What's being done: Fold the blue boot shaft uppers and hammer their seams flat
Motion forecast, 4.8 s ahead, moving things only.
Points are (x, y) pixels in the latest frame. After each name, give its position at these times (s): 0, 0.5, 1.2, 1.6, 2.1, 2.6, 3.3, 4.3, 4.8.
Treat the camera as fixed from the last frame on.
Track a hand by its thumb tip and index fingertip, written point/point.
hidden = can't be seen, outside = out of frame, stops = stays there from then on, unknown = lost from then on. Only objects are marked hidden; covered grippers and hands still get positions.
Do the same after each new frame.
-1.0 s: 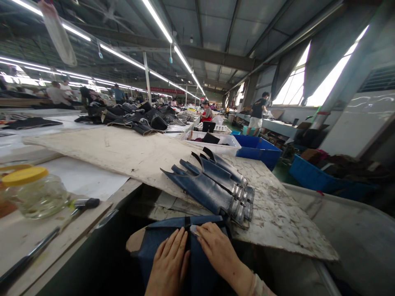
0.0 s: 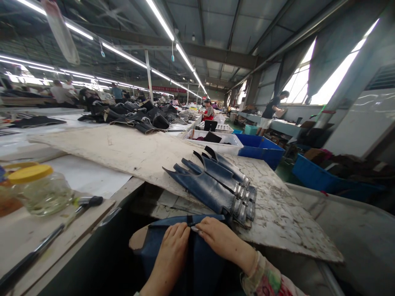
blue boot shaft upper: (191, 255) (191, 250) (192, 249) (193, 249) (191, 246) (193, 249) (192, 251) (185, 251) (173, 255)
left hand: (181, 238)/(191, 230) (179, 242)/(192, 231) (183, 240)/(193, 227) (183, 237)/(193, 225) (181, 235)/(191, 225) (185, 235)/(194, 225) (185, 239)/(192, 227) (170, 244)/(177, 230) (154, 246)/(158, 232)
right hand: (201, 233)/(195, 233) (201, 236)/(192, 232) (214, 235)/(204, 231) (203, 231)/(197, 228) (200, 230)/(193, 226) (207, 234)/(199, 227) (207, 231)/(199, 225) (185, 230)/(178, 228) (167, 234)/(160, 230)

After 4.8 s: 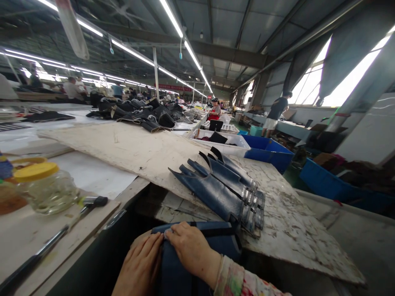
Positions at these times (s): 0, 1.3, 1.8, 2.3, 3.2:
blue boot shaft upper: (179, 265) (189, 267) (192, 265) (194, 275) (198, 272)
black-handled hammer: (54, 240) (54, 240) (84, 252) (118, 266) (168, 266)
left hand: (159, 254)/(163, 238) (132, 260)/(136, 246) unknown
right hand: (173, 242)/(165, 237) (206, 243)/(195, 236) (223, 245)/(212, 236) (235, 250)/(226, 239) (241, 267)/(228, 251)

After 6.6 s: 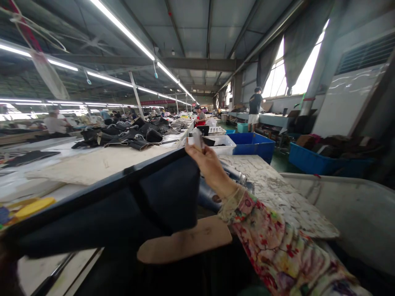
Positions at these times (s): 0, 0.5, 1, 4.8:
blue boot shaft upper: (209, 197) (209, 197) (208, 196) (195, 238)

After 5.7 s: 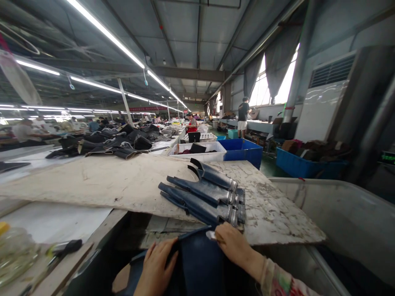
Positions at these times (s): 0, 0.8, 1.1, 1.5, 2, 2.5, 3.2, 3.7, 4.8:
blue boot shaft upper: (182, 265) (171, 267) (170, 268) (169, 269) (172, 267) (175, 264) (175, 270) (183, 281) (179, 288)
left hand: (172, 252)/(178, 239) (194, 255)/(201, 240) (190, 259)/(200, 244) (190, 258)/(198, 245) (200, 247)/(206, 237) (214, 246)/(218, 235) (205, 247)/(208, 238) (188, 255)/(194, 244) (176, 260)/(177, 251)
right hand: (220, 236)/(217, 241) (230, 262)/(215, 252) (231, 265)/(215, 251) (231, 265)/(215, 251) (233, 268)/(216, 250) (227, 262)/(218, 250) (220, 239)/(213, 233) (202, 247)/(196, 244) (189, 252)/(184, 250)

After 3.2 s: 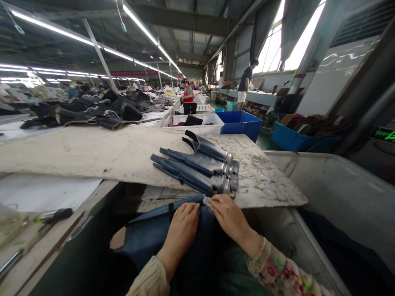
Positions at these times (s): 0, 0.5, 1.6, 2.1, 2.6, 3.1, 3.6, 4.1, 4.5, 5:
blue boot shaft upper: (168, 232) (176, 240) (172, 245) (172, 244) (172, 244) (172, 242) (171, 242) (173, 242) (172, 247) (168, 248)
left hand: (197, 213)/(201, 205) (181, 219)/(187, 210) (169, 224)/(170, 216) (168, 226)/(172, 217) (168, 227)/(173, 217) (167, 228)/(172, 216) (167, 230)/(173, 217) (170, 225)/(174, 218) (162, 227)/(167, 218) (150, 235)/(155, 221)
right hand: (212, 206)/(205, 201) (194, 213)/(189, 210) (181, 217)/(176, 215) (182, 213)/(176, 213) (182, 214)/(177, 213) (180, 217)/(176, 217) (181, 217)/(175, 213) (181, 214)/(174, 210) (193, 213)/(188, 211) (164, 222)/(155, 221)

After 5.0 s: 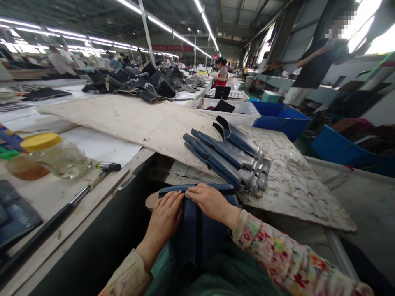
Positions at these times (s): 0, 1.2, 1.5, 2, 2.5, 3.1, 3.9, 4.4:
black-handled hammer: (74, 202) (73, 204) (98, 204) (138, 211) (145, 232) (168, 210) (171, 207) (188, 205)
left hand: (180, 205)/(185, 195) (73, 219)/(73, 212) (93, 221)/(92, 219) (138, 228)/(138, 221) (144, 249)/(144, 240) (165, 232)/(167, 221) (172, 230)/(172, 223) (186, 219)/(185, 216)
right hand: (194, 198)/(185, 195) (192, 197)/(185, 196) (209, 204)/(199, 199) (188, 199)/(181, 198) (211, 204)/(203, 200) (225, 217)/(216, 208) (229, 219)/(219, 209) (231, 221)/(221, 210)

